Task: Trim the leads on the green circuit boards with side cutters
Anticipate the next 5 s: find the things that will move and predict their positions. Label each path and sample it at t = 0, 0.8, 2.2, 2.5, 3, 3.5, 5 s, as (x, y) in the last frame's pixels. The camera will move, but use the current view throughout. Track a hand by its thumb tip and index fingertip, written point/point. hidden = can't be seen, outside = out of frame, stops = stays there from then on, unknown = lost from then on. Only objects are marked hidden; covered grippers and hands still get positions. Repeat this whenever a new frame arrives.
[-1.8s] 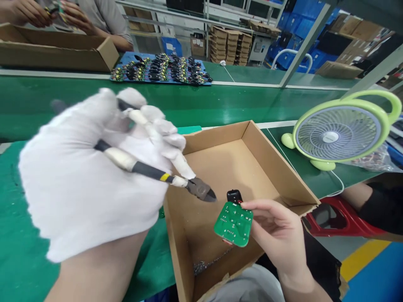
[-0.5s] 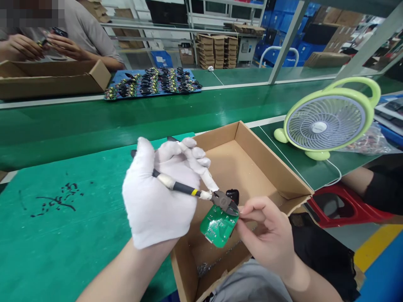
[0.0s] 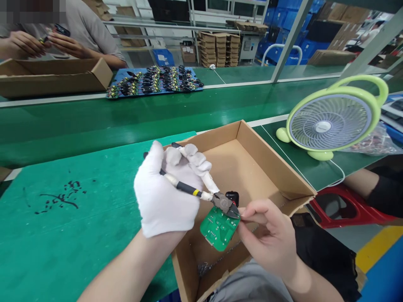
side cutters with taped black handles: (208, 193) (203, 194) (197, 196) (162, 181) (165, 180) (169, 185) hidden
green circuit board with wired black part: (220, 227) (216, 232) (216, 235) (230, 223) (237, 220) (239, 218) hidden
left hand: (159, 142)/(170, 169) (159, 136)/(164, 170) (123, 130)/(135, 172) (72, 127)/(80, 158) (86, 125)/(96, 150) (99, 127)/(101, 154) unknown
right hand: (239, 218)/(242, 220) (234, 222)/(233, 221) (229, 225)/(230, 222) (225, 228)/(241, 213) (226, 229)/(242, 209) (231, 217)/(242, 209) outside

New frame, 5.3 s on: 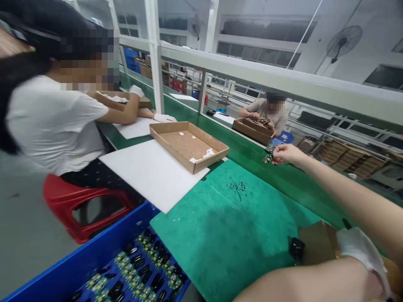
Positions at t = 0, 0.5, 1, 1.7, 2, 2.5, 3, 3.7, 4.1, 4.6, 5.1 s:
side cutters with taped black handles: hidden (348, 210) (364, 223) (345, 222) (383, 253) outside outside outside outside outside outside
green circuit board with wired black part: (270, 154) (304, 190) stops
green circuit board with wired black part: (296, 252) (296, 252) (294, 273) outside outside outside outside outside outside outside outside
right hand: (265, 152)/(265, 154) (311, 163)/(311, 165) (274, 220)/(272, 215) outside unknown

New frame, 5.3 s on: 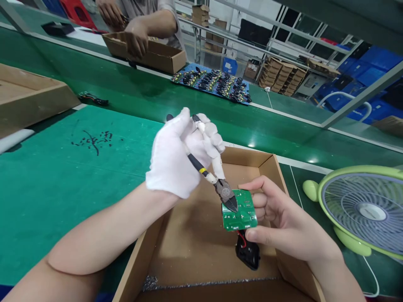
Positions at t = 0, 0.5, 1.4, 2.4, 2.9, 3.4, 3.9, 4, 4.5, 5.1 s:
side cutters with taped black handles: (213, 176) (212, 179) (210, 175) (212, 181) (209, 186) (215, 197) (189, 211) (153, 253) (177, 187) (197, 204)
green circuit board with wired black part: (239, 211) (235, 215) (235, 215) (232, 218) (223, 225) (232, 246) (236, 239) (238, 232) (249, 201) (239, 235)
left hand: (188, 108)/(199, 119) (196, 120)/(200, 128) (180, 109)/(180, 137) (172, 103)/(178, 139) (180, 106)/(179, 142) (203, 114)/(213, 137) (144, 114)/(145, 155) (74, 157)/(74, 193) (102, 125)/(119, 161) (98, 182)/(133, 191)
right hand: (241, 238)/(238, 196) (238, 241)/(233, 201) (237, 241)/(234, 205) (238, 249)/(235, 206) (232, 257)/(232, 219) (247, 257)/(223, 201) (248, 261)/(226, 212) (247, 253)/(232, 207) (250, 227)/(252, 192) (233, 283)/(252, 224)

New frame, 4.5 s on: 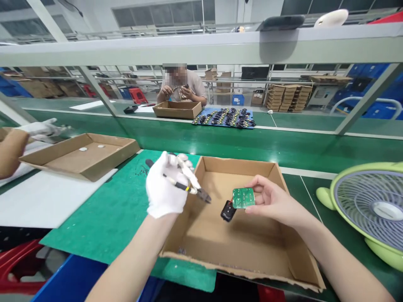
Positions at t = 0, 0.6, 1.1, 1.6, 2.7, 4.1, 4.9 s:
side cutters with taped black handles: (194, 189) (207, 202) (209, 208) (210, 208) (210, 214) stops
green circuit board with wired black part: (243, 198) (237, 223) (239, 217) (243, 217) (232, 229) (234, 233) (232, 234)
left hand: (160, 157)/(167, 173) (156, 186)/(171, 190) (161, 191)/(176, 194) (166, 190)/(178, 193) (160, 191)/(177, 201) (152, 194)/(171, 189) (163, 187)/(175, 188)
right hand: (242, 215)/(247, 193) (231, 253)/(248, 217) (230, 241)/(252, 215) (236, 238)/(231, 208) (235, 256)/(236, 213) (225, 260)/(233, 232) (224, 264)/(233, 239)

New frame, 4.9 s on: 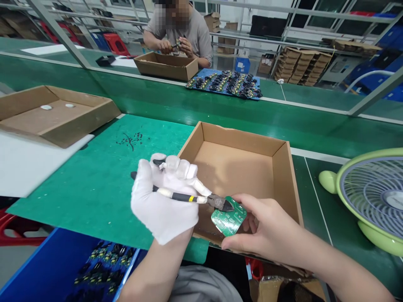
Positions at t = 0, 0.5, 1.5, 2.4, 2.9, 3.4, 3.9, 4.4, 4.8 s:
green circuit board with wired black part: (229, 216) (229, 215) (226, 225) (227, 218) (227, 217) (225, 216) (227, 211) (226, 213) (223, 219)
left hand: (141, 159)/(157, 162) (134, 161)/(164, 177) (149, 159)/(165, 184) (144, 160)/(160, 178) (105, 166)/(145, 167) (128, 154)/(152, 166) (117, 158)/(155, 180) (129, 163)/(163, 190) (129, 163)/(158, 192)
right hand: (218, 250)/(229, 221) (218, 247)/(228, 219) (217, 264)/(222, 228) (217, 253)/(223, 221) (217, 248)/(227, 221) (215, 246)/(228, 224) (216, 237)/(225, 210) (216, 240)/(229, 220) (214, 249)/(221, 218)

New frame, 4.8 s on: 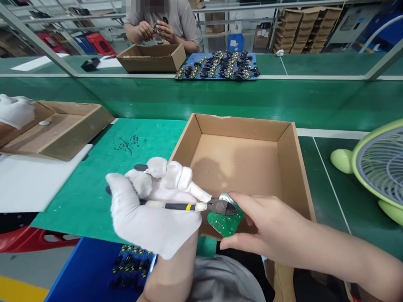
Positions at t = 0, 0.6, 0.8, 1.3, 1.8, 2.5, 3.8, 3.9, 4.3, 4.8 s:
side cutters with taped black handles: (201, 203) (204, 200) (196, 195) (208, 206) (208, 207) (196, 196) (206, 203) (202, 201) (206, 202) (208, 204)
left hand: (110, 172)/(148, 198) (114, 166)/(152, 195) (100, 166)/(138, 183) (122, 172)/(154, 187) (130, 167)/(159, 194) (110, 167)/(140, 184) (112, 171)/(147, 194) (104, 173)/(140, 194) (114, 175)/(149, 191) (121, 168)/(152, 194)
right hand: (218, 248)/(223, 214) (216, 247)/(224, 217) (217, 243)/(222, 214) (218, 245)/(227, 220) (216, 255)/(228, 223) (216, 255)/(225, 222) (219, 254)/(228, 227) (218, 253)/(228, 227) (219, 254)/(226, 224) (217, 263)/(232, 230)

